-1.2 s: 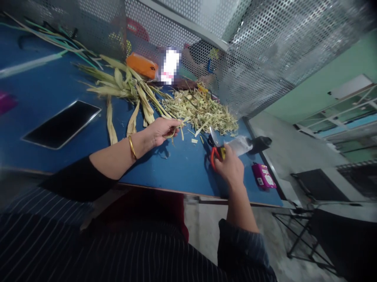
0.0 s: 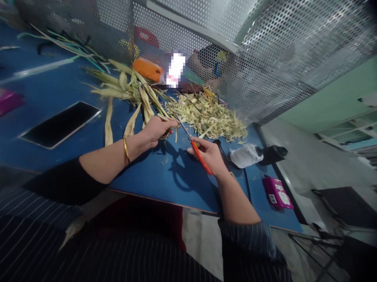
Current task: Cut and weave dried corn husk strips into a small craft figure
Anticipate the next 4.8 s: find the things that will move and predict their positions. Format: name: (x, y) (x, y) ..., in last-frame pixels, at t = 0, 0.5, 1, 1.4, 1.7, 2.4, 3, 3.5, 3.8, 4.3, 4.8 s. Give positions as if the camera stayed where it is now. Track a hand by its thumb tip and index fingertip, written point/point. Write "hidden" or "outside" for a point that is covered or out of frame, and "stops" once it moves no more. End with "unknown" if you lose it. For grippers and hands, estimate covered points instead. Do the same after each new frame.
scissors with red and yellow handles: (194, 146) (194, 147) (203, 141) (202, 146) (202, 146) (202, 148) (205, 143) (200, 146) (200, 146) (201, 145) (200, 153)
small woven husk piece: (175, 127) (175, 127) (177, 131) (178, 131) (178, 132) (178, 134) (175, 119) (176, 119) (177, 120) (176, 121) (182, 129)
left hand: (178, 125)/(178, 125) (179, 124)/(177, 125) (181, 128)/(179, 129) (180, 129)/(180, 131) (180, 128)/(180, 132) (180, 131)/(181, 134) (177, 117)/(174, 115) (175, 116)/(172, 112) (176, 118)/(173, 115) (176, 117)/(173, 114) (183, 122)/(178, 119)
right hand: (187, 151)/(187, 142) (185, 150)/(186, 146) (195, 147)/(196, 137) (195, 153)/(194, 142) (196, 152)/(192, 143) (195, 154)/(193, 148) (201, 152)/(195, 142) (193, 151)/(192, 144) (192, 151)/(193, 147) (194, 149)/(194, 148) (198, 153)/(201, 150)

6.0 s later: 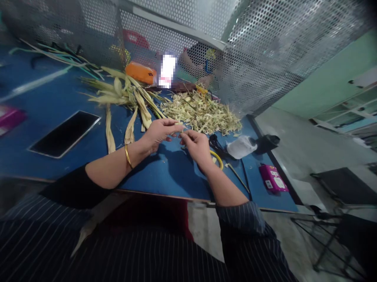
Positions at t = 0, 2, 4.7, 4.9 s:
small woven husk piece: (182, 129) (207, 112) hidden hidden
broad pale corn husk: hidden hidden (131, 77) (130, 66)
left hand: (185, 128)/(181, 129) (171, 117)/(169, 118) (138, 77)/(137, 82) (132, 63)/(135, 69)
right hand: (181, 135)/(180, 142) (202, 112)/(204, 114) (181, 147)/(181, 143) (181, 147)/(181, 143)

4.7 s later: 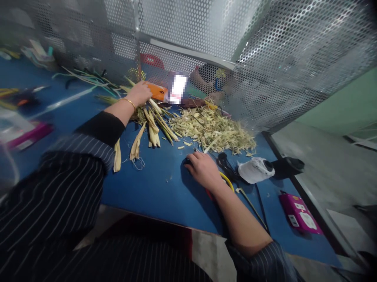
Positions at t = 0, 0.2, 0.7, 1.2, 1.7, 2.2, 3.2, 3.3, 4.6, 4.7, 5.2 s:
broad pale corn husk: (143, 96) (143, 87) (173, 130) (177, 130) (182, 132) (182, 134) (183, 136) (185, 135) (176, 131) (176, 131) (185, 135)
narrow pale husk strip: hidden hidden hidden hidden hidden hidden hidden hidden (194, 141) (198, 137) (205, 139)
left hand: (150, 96)/(149, 100) (145, 84)/(147, 90) (169, 117)/(171, 121) (187, 144)/(181, 143) (185, 145)/(183, 139) (182, 146)/(181, 139) (186, 147)/(185, 144) (185, 147)/(185, 145) (175, 143)/(177, 141) (175, 143)/(176, 141) (183, 148)/(183, 148)
right hand: (186, 165)/(187, 160) (186, 165)/(187, 160) (188, 146)/(185, 145) (175, 150)/(179, 150) (185, 149)/(185, 153) (183, 149)/(185, 151) (191, 146)/(192, 151) (193, 144)/(192, 149) (201, 142)/(201, 145) (205, 141)/(205, 144) (197, 143)/(199, 141)

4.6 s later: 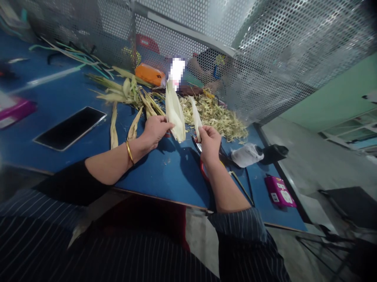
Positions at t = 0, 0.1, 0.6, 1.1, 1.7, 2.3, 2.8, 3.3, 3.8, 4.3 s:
broad pale corn husk: (175, 114) (175, 115) (184, 119) (202, 118) (223, 119) (188, 121) (179, 119) (188, 125) (189, 128) (189, 128)
narrow pale husk strip: (196, 119) (200, 116) (208, 117) stops
curled yellow-green husk strip: hidden hidden hidden hidden hidden hidden (189, 146) (169, 154) stops
left hand: (174, 127)/(176, 125) (174, 127)/(175, 125) (182, 132)/(182, 132) (177, 127)/(177, 130) (185, 135)/(185, 133) (187, 131)/(186, 133) (178, 119)/(175, 122) (187, 133)/(186, 135) stops
right hand: (200, 126)/(199, 130) (203, 126)/(203, 129) (196, 127)/(197, 126) (202, 127)/(201, 130) (220, 125)/(220, 128) (193, 129)/(194, 132) (193, 132)/(191, 135) (186, 132)/(189, 136) (186, 134)/(185, 134) (187, 133)/(186, 135)

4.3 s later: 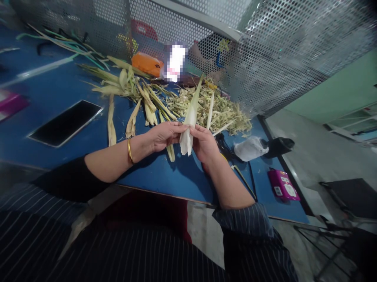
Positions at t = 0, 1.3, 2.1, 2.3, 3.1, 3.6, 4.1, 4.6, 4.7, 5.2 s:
broad pale corn husk: (190, 121) (190, 119) (170, 118) (173, 119) (184, 123) (179, 121) (187, 118) (189, 125) (187, 119) (174, 124)
left hand: (191, 127)/(190, 129) (191, 125)/(188, 127) (169, 109)/(168, 112) unknown
right hand: (188, 127)/(187, 128) (190, 125)/(188, 128) (215, 117)/(211, 126) (239, 112)/(234, 124) (196, 120)/(194, 128) (186, 129)/(188, 137) (199, 122)/(199, 127) (200, 120)/(199, 122) (203, 117)/(200, 123) (183, 140)/(185, 144)

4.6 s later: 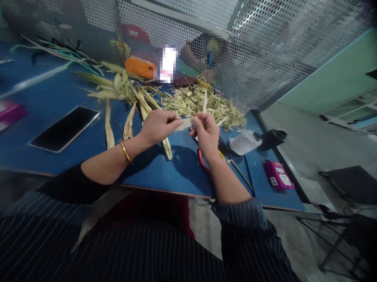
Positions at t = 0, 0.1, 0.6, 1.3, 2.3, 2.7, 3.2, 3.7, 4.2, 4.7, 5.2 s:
scissors with red and yellow handles: (204, 154) (204, 154) (204, 154) (204, 154) (203, 149) (203, 148) (201, 148) (198, 148) (196, 149) (199, 152) (195, 158)
broad pale corn husk: (183, 124) (181, 118) (169, 123) (176, 119) (176, 124) (175, 122) (171, 119) (175, 124) (173, 126) (169, 130) (171, 130)
left hand: (180, 121)/(180, 126) (179, 118)/(179, 122) (174, 114)/(174, 118) (176, 117)/(176, 120) (178, 123)/(177, 128) (177, 121)/(177, 127) (176, 116)/(176, 122) (179, 122)/(179, 127) (179, 122)/(179, 128) (180, 121)/(180, 126) (181, 122)/(181, 126)
right hand: (193, 118)/(193, 120) (196, 116)/(193, 121) (177, 138)/(181, 142) (226, 109)/(226, 115) (206, 155)/(207, 147) (208, 156)/(207, 139) (192, 159)/(197, 142) (190, 156)/(194, 143) (189, 154)/(192, 145) (199, 155)/(202, 146) (181, 118)/(185, 125)

